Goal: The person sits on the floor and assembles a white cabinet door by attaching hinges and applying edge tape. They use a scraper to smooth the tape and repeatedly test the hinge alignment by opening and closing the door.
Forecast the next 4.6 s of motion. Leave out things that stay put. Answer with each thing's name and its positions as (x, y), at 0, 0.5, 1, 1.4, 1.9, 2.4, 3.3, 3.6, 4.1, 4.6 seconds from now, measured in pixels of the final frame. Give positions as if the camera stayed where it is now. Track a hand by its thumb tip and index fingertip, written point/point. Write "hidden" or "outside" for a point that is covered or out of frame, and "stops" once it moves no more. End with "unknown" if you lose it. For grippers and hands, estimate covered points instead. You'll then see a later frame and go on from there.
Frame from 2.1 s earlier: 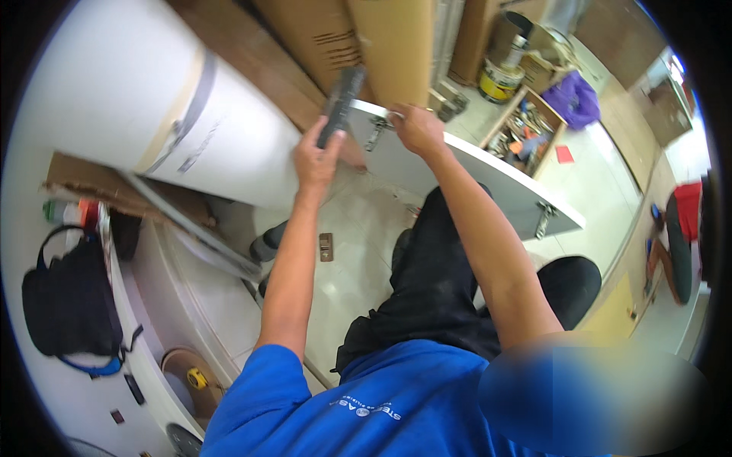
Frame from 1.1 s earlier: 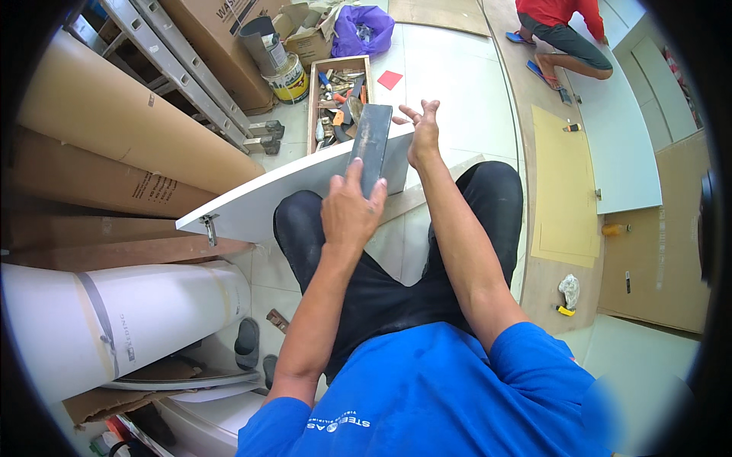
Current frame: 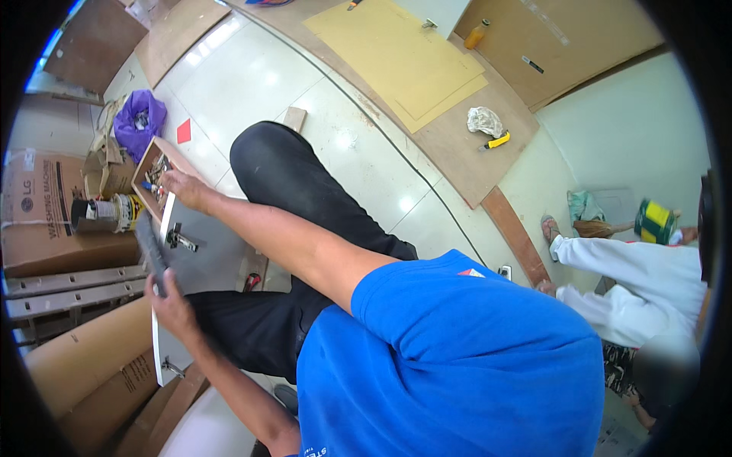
white cabinet door with hinges: (200, 268) (190, 296) (187, 304) (187, 310) (188, 307) (188, 304) (140, 303) (61, 329) (101, 268) (223, 250)
dark gray sharpening stone: (152, 256) (235, 417) (274, 351) (278, 343) (273, 358) stops
left hand: (160, 271)/(143, 269) (254, 405)/(259, 410) (291, 339)/(293, 347) (298, 335)/(298, 342) (179, 378)/(177, 371) (171, 378)/(167, 366) (132, 385)/(127, 373) unknown
right hand: (160, 189)/(162, 183) (175, 220)/(181, 217) (179, 277)/(168, 267) (180, 276)/(169, 267) (179, 271)/(167, 260) (182, 268)/(171, 254) (125, 236)/(110, 216) unknown

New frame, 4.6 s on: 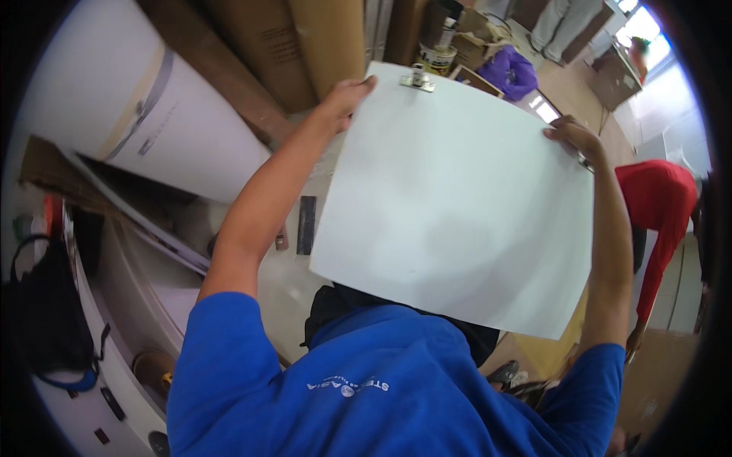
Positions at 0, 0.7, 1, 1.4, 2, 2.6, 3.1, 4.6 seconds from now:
white cabinet door with hinges: (457, 200) (458, 253) (464, 250) (458, 247) (459, 251) (459, 238) (526, 217) (477, 241)
left hand: (374, 78)/(372, 85) (312, 122)/(318, 118) (305, 145)/(300, 134) (297, 163)/(302, 151) (303, 109)/(310, 107) (350, 73)/(364, 77) (367, 126)/(380, 118) (345, 241)/(350, 205)
right hand: (544, 129)/(552, 128) (531, 265)/(558, 245) (568, 290)/(574, 290) (572, 285)/(572, 282) (545, 375)/(539, 353) (526, 346)/(528, 325) (627, 239)/(615, 228) (591, 228)/(583, 226)

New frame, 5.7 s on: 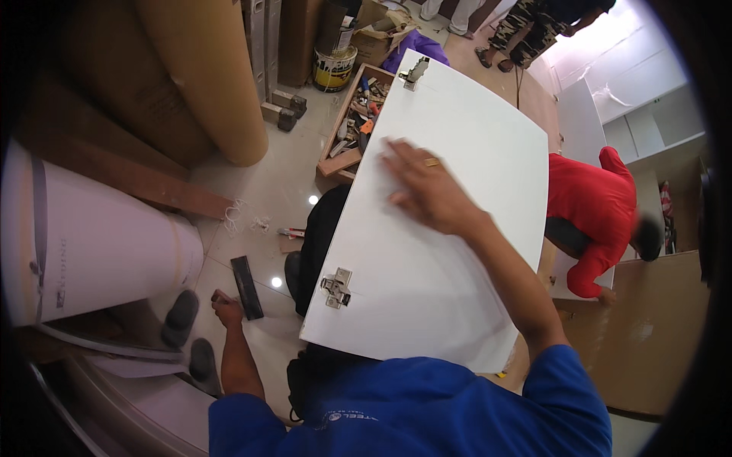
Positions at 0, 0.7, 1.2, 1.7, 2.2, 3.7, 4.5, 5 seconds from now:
white cabinet door with hinges: (440, 217) (437, 220) (442, 212) (443, 227) (435, 238) (433, 232) (423, 212) (431, 206)
dark gray sharpening stone: (247, 287) (247, 287) (247, 287) (247, 287) (247, 287) (247, 287) (244, 283) (255, 218)
small wooden hand plane: (221, 300) (222, 299) (211, 296) (229, 266) (255, 286) (239, 320) (247, 319) (255, 319)
left hand: (234, 297)/(216, 300) (231, 294)/(211, 299) (205, 292)/(196, 286) (210, 280)/(201, 234) (220, 268)/(227, 234) (247, 323)/(232, 323) (259, 301)/(231, 288) (260, 244)/(251, 229)
right hand: (393, 195)/(385, 157) (370, 109)/(377, 87) (344, 200)/(345, 188) (333, 227)/(336, 220) (347, 204)/(346, 173) (459, 151)/(462, 132) (463, 93)/(478, 84) (455, 89)/(470, 79)

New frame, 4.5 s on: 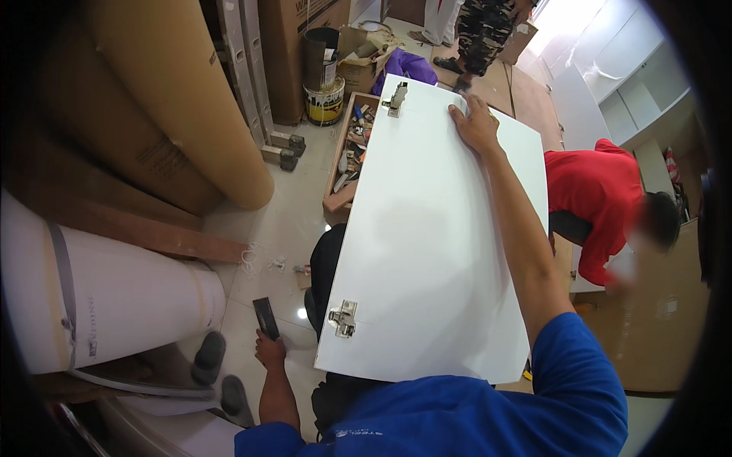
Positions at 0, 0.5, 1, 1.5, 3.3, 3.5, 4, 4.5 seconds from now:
white cabinet door with hinges: (432, 234) (438, 227) (437, 219) stops
dark gray sharpening stone: (268, 323) (271, 260) (327, 125) (365, 87) (369, 76) (372, 61) (368, 67) (374, 77)
left hand: (284, 339)/(255, 329) (277, 285)/(267, 271) (323, 142)/(321, 129) (359, 109)/(352, 90) (358, 96)/(360, 77) (361, 85)/(362, 66) (358, 83)/(359, 68) (360, 93)/(360, 75)
right hand: (451, 107)/(465, 94) (442, 104)/(455, 90) (392, 80)/(383, 71) (411, 81)/(408, 57) (404, 52)/(426, 45) (414, 49)/(436, 42) (410, 48)/(431, 40) (408, 48)/(428, 42)

